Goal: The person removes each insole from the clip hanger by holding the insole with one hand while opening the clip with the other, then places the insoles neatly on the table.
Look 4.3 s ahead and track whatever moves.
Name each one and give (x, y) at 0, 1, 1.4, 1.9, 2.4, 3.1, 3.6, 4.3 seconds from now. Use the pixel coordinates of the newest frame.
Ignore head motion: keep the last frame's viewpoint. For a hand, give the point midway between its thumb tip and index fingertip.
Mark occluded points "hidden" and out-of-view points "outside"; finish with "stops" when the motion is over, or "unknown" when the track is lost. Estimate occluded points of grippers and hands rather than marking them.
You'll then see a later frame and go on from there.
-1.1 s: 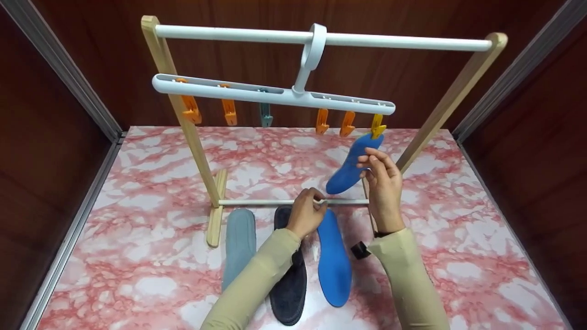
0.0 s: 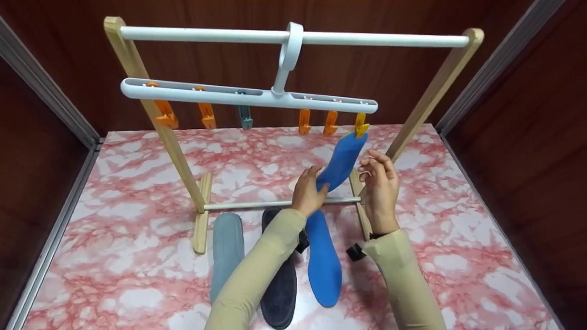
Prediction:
blue insole: (342, 162) (344, 164) (349, 168) (351, 173) (356, 174) (364, 174) (364, 175) (357, 184)
white hanger with colored clips: (264, 97) (264, 97) (264, 97) (272, 100) (275, 101) (285, 101) stops
left hand: (330, 172) (329, 179) (334, 183) (338, 187) (342, 189) (350, 190) (349, 192) (344, 202)
right hand: (375, 152) (379, 143) (384, 134) (383, 123) (384, 118) (395, 111) stops

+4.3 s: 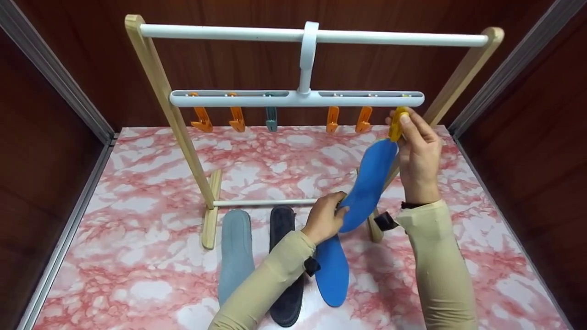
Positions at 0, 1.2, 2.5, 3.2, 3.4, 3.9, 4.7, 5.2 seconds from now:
blue insole: (368, 185) (343, 196) (331, 222) (334, 244) (333, 249) (333, 257) stops
left hand: (354, 202) (336, 216) (330, 239) (334, 257) (332, 260) (331, 267) (331, 268) (330, 259)
right hand: (408, 109) (405, 116) (374, 156) (372, 166) (371, 167) (364, 170) stops

